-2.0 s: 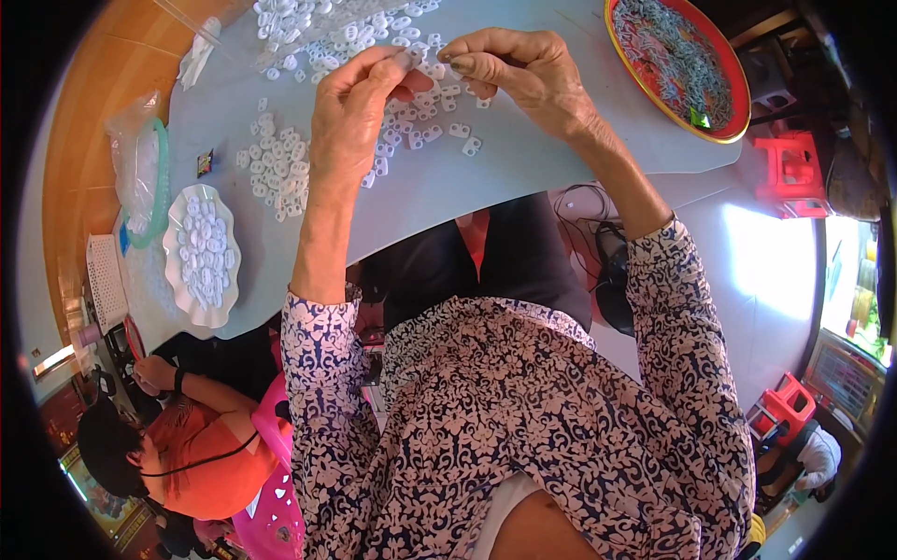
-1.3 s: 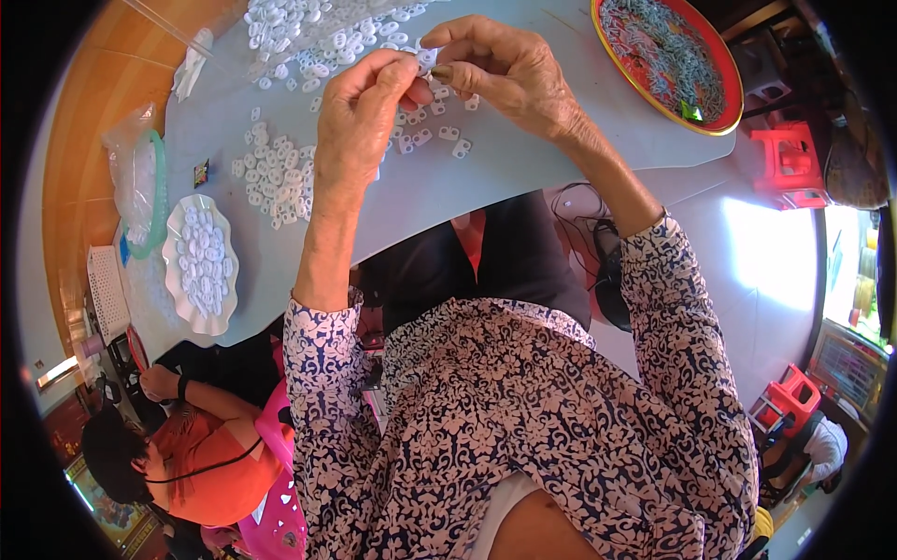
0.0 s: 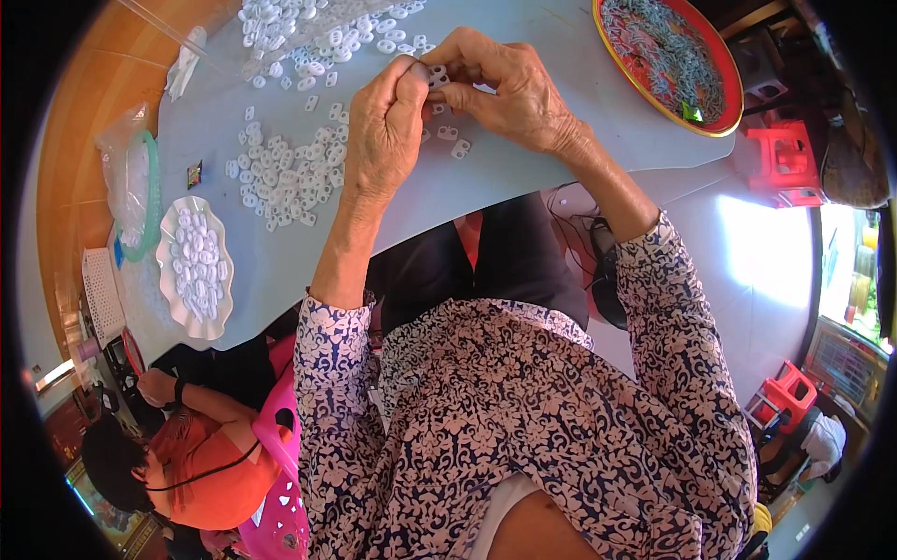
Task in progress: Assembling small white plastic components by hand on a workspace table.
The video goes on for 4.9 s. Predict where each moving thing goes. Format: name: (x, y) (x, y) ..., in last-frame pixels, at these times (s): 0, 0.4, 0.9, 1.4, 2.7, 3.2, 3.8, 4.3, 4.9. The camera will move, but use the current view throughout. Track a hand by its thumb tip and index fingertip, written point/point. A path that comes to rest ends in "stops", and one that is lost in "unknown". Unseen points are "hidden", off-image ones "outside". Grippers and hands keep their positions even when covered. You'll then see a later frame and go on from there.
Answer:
left hand: (420, 63)/(425, 87) (426, 67)/(428, 98) (428, 73)/(434, 101) (434, 78)/(438, 108) (366, 114)/(375, 104) (368, 116)/(378, 110) (378, 111)/(397, 110) (369, 107)/(387, 100) (310, 121)/(328, 109)
right hand: (433, 93)/(433, 66) (440, 96)/(440, 75) (444, 100)/(445, 82) (446, 99)/(451, 88) (414, 103)/(410, 101) (360, 73)/(350, 67) (368, 82)/(369, 74) (370, 85)/(370, 79) (369, 87)/(361, 79)

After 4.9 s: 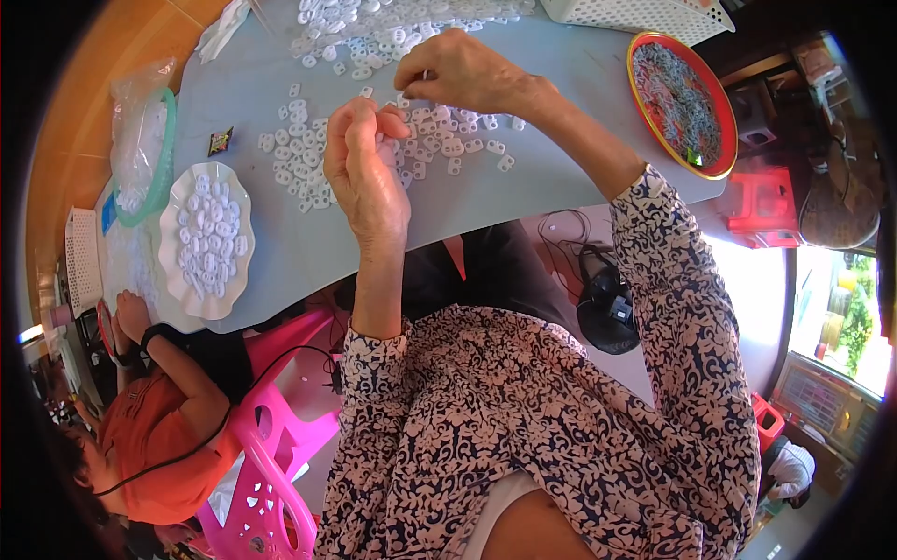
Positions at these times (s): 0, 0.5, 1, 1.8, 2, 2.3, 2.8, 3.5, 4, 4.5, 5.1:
white plastic buckle piece: hidden hidden (412, 101) (426, 99) (423, 103) (421, 113) (423, 105) (436, 121) (435, 122) (409, 117) (411, 112)
left hand: (362, 110)/(378, 102) (383, 108)/(402, 108) (392, 98)/(427, 113) (424, 108)/(437, 113) (418, 107)/(436, 109) (403, 108)/(437, 121) (410, 105)/(429, 107) (432, 125)/(443, 137) (429, 124)/(444, 135) (401, 118)/(415, 121) unknown
right hand: (411, 89)/(403, 80) (411, 91)/(408, 80) (421, 103)/(410, 88) (435, 96)/(435, 95) (433, 104)/(431, 101) (434, 110)/(431, 108) (434, 107)/(433, 106) (468, 37)/(474, 40) (417, 49)/(397, 45) (438, 29)/(429, 24) (461, 61)/(463, 54)

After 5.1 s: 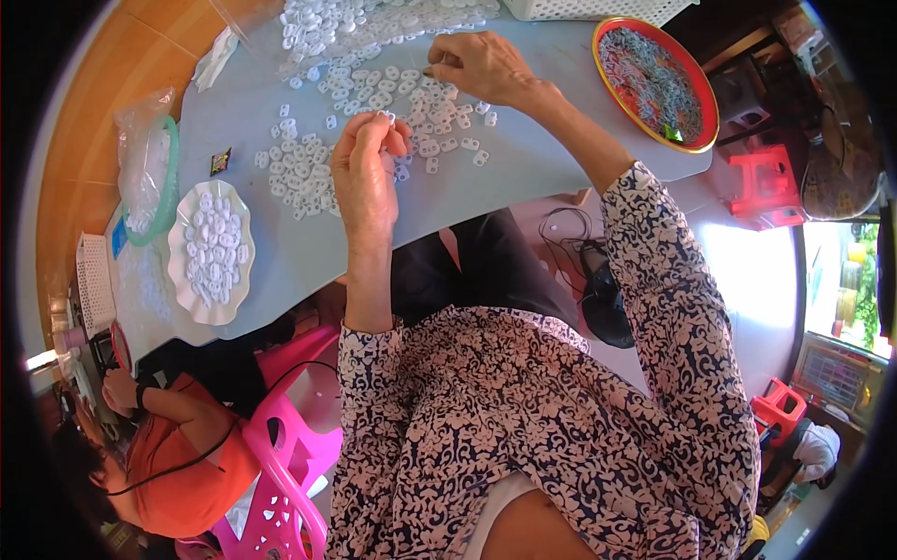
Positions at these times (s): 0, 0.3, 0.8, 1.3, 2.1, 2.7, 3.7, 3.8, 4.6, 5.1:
white plastic buckle piece: (388, 121) (389, 120) (378, 118) (372, 132) (379, 134) (378, 145) (392, 154) (395, 154) (398, 161) (407, 165)
right hand: (436, 70)/(438, 64) (432, 96)/(433, 91) (481, 67)/(482, 62) (474, 100)/(471, 96) (572, 66)/(577, 68) (590, 91)/(605, 69) (611, 90)/(614, 84) (610, 90)/(616, 83) (612, 106)/(614, 102) (601, 89)/(604, 89)

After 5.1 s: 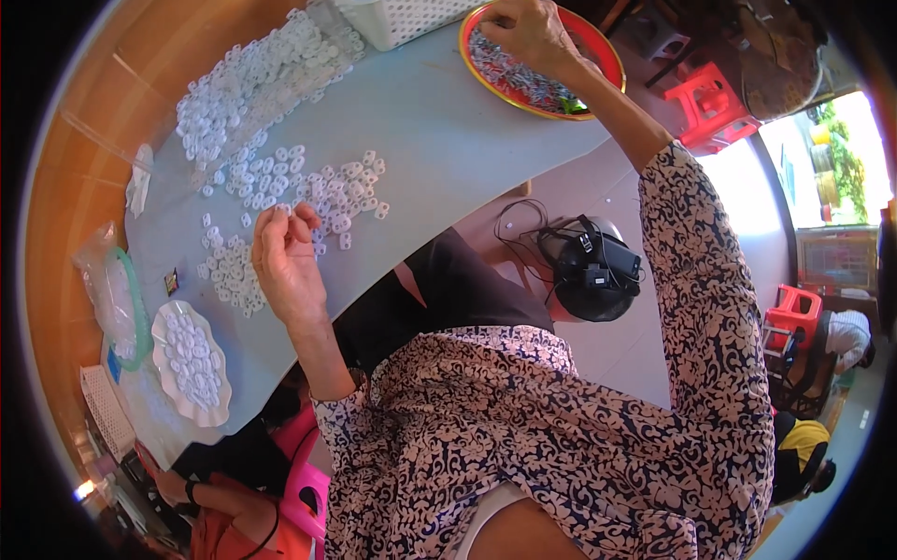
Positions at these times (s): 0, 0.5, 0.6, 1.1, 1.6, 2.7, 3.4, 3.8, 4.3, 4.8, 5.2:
white plastic buckle piece: (285, 209) (278, 205) (278, 208) (279, 205) (279, 211) (289, 207) (306, 193) stops
bunch of small metal pins: (486, 24) (359, 85) (353, 94) (363, 106) (344, 99) stops
left hand: (279, 211)/(289, 218) (268, 208)/(285, 216) (268, 210)/(285, 218) (271, 211)/(286, 212) (274, 213)/(287, 218) (283, 208)/(298, 209) (301, 196)/(313, 199) stops
right hand: (487, 24)/(492, 23) (389, 83)/(389, 77) (391, 83)/(390, 78) (391, 87)/(388, 81) (355, 81)/(351, 74) (322, 134)/(319, 129) (311, 177)/(300, 169) (312, 175)/(300, 164) (312, 175)/(303, 168) (303, 180)/(315, 187) (308, 175)/(314, 182)

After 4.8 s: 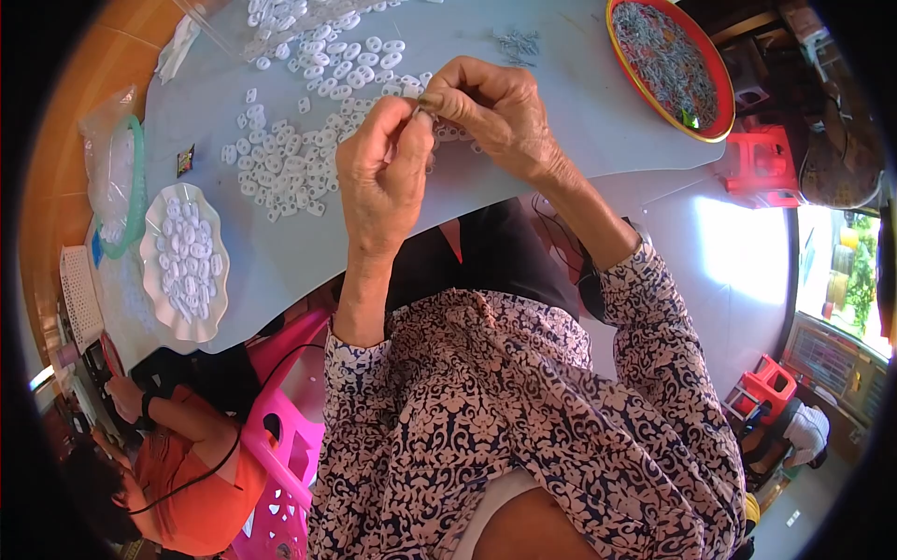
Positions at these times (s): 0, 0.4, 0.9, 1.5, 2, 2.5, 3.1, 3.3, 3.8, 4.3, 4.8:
white plastic buckle piece: (425, 111) (421, 105) (426, 109) (416, 92) (415, 90) (423, 74) (431, 75) (423, 79) (413, 76) stops
left hand: (425, 114)/(426, 130) (426, 110)/(425, 125) (429, 113)/(428, 123) (367, 63)/(367, 57) (379, 69)/(378, 56) (406, 81)/(413, 74) (407, 90)/(414, 80) (404, 95)/(408, 78) (390, 83)/(392, 68) stops
right hand: (428, 94)/(428, 106) (434, 91)/(428, 101) (433, 94)/(429, 103) (429, 88)/(423, 95) (422, 97)/(418, 96) (448, 63)/(432, 67) (452, 60)/(433, 70) (443, 75)/(428, 73) (428, 97)/(420, 65) stops

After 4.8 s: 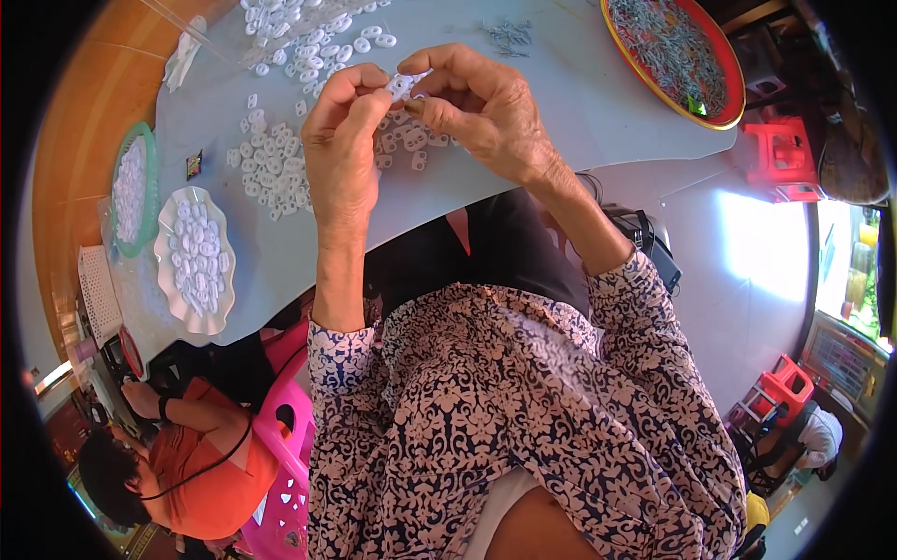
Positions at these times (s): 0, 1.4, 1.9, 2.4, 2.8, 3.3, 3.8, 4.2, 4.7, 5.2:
white plastic buckle piece: (402, 85) (403, 111) (408, 119) (403, 115) (408, 103) hidden hidden hidden hidden hidden
white oval plastic cap: (398, 88) (402, 112) (407, 120) (401, 117) (404, 106) hidden hidden hidden hidden hidden
left hand: (378, 91)/(382, 78) (379, 119)/(387, 124) (386, 113)/(394, 135) (381, 112)/(392, 135) (400, 116)/(403, 127) (398, 114)/(409, 117) (373, 114)/(389, 116) (374, 118)/(391, 119) stops
right hand: (420, 107)/(411, 73) (403, 130)/(402, 99) (410, 134)/(408, 107) (408, 128)/(398, 106) (416, 106)/(406, 101) outside (374, 3)/(363, 1) (360, 25)/(345, 25) (359, 26)/(347, 26) (363, 56)/(355, 51)

